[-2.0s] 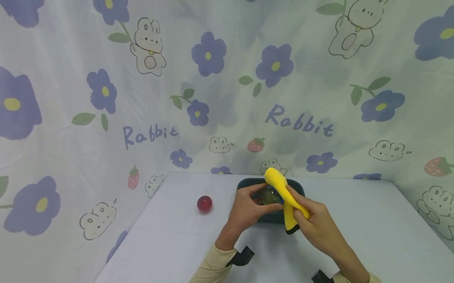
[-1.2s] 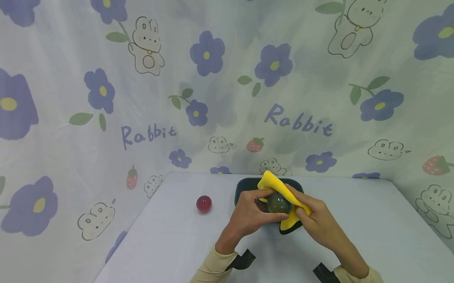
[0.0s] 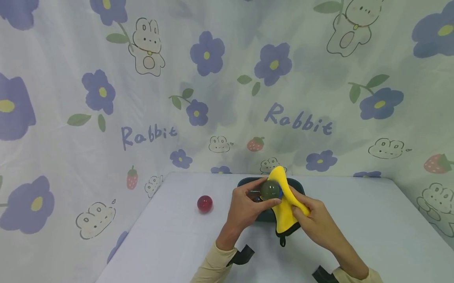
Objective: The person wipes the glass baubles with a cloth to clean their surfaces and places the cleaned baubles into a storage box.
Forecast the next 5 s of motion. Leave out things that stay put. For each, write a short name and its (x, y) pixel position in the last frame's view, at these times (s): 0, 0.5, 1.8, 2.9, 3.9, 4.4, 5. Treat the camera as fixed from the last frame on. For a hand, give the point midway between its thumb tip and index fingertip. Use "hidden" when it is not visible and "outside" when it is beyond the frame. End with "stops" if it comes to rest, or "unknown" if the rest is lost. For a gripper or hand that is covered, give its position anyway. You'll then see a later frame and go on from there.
dark green glass ball with blue streak: (271, 193) (273, 199) (273, 192) (272, 199) (278, 203) (277, 196) (274, 193)
left hand: (267, 190) (273, 201) (268, 191) (272, 202) (276, 205) (273, 196) (269, 190)

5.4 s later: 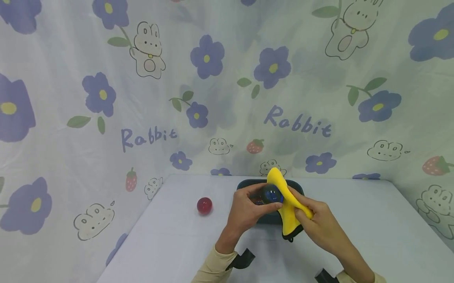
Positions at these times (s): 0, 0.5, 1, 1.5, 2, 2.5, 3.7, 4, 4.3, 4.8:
dark green glass ball with blue streak: (272, 195) (274, 200) (279, 206) (279, 203) (275, 197) (274, 197) (279, 207) (279, 205) (278, 201) (274, 196)
left hand: (269, 195) (273, 204) (278, 208) (275, 202) (271, 195) (269, 196) (279, 209) (278, 205) (275, 200) (270, 193)

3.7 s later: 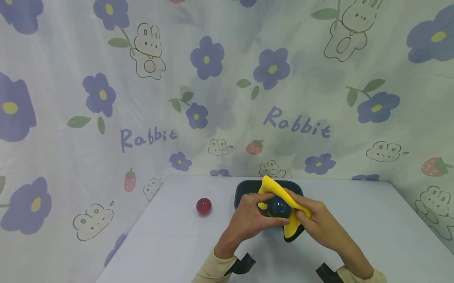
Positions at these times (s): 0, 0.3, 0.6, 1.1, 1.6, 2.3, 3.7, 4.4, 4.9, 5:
dark green glass ball with blue streak: (279, 208) (278, 206) (277, 201) (273, 196) (270, 197) (273, 203) (272, 195) (269, 194) (273, 203) (274, 204)
left hand: (279, 210) (277, 205) (275, 200) (269, 193) (268, 197) (273, 206) (269, 194) (268, 195) (273, 205) (275, 206)

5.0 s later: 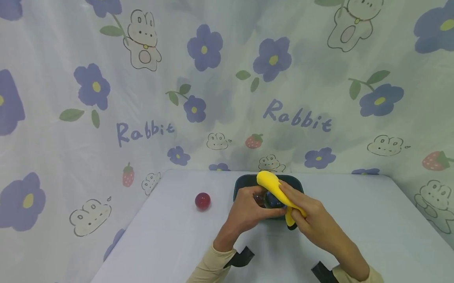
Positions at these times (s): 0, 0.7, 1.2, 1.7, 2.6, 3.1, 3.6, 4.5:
dark green glass ball with blue streak: (274, 200) (278, 198) (273, 190) (269, 189) (278, 203) (276, 195) (271, 189) (276, 204)
left hand: (275, 202) (276, 198) (270, 189) (267, 189) (279, 206) (273, 194) (265, 185) (277, 208)

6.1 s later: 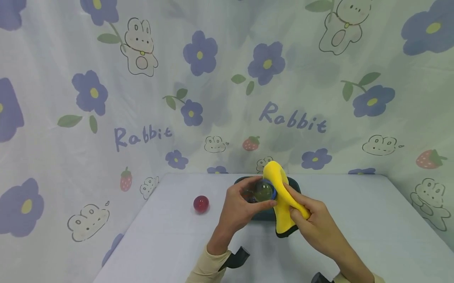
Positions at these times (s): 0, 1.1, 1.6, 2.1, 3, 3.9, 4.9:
dark green glass ball with blue streak: (265, 192) (273, 198) (268, 192) (263, 188) (275, 204) (266, 189) (269, 200)
left hand: (263, 191) (271, 198) (265, 190) (261, 188) (276, 206) (262, 187) (271, 202)

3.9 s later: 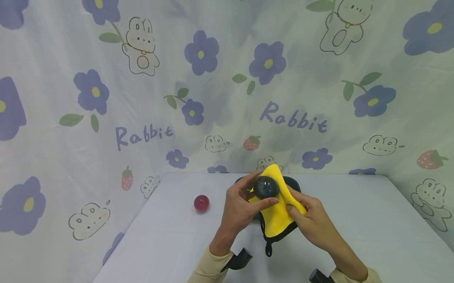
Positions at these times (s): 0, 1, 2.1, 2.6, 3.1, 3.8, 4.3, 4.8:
dark green glass ball with blue streak: (267, 189) (270, 199) (269, 193) (268, 190) (269, 195) (274, 203) (272, 196) (267, 190)
yellow cloth with black edge: (279, 204) (280, 195) (281, 205) (284, 201) (284, 197) (287, 198) (285, 205) (280, 207)
left hand: (262, 186) (272, 201) (266, 190) (264, 190) (269, 195) (275, 204) (270, 196) (262, 186)

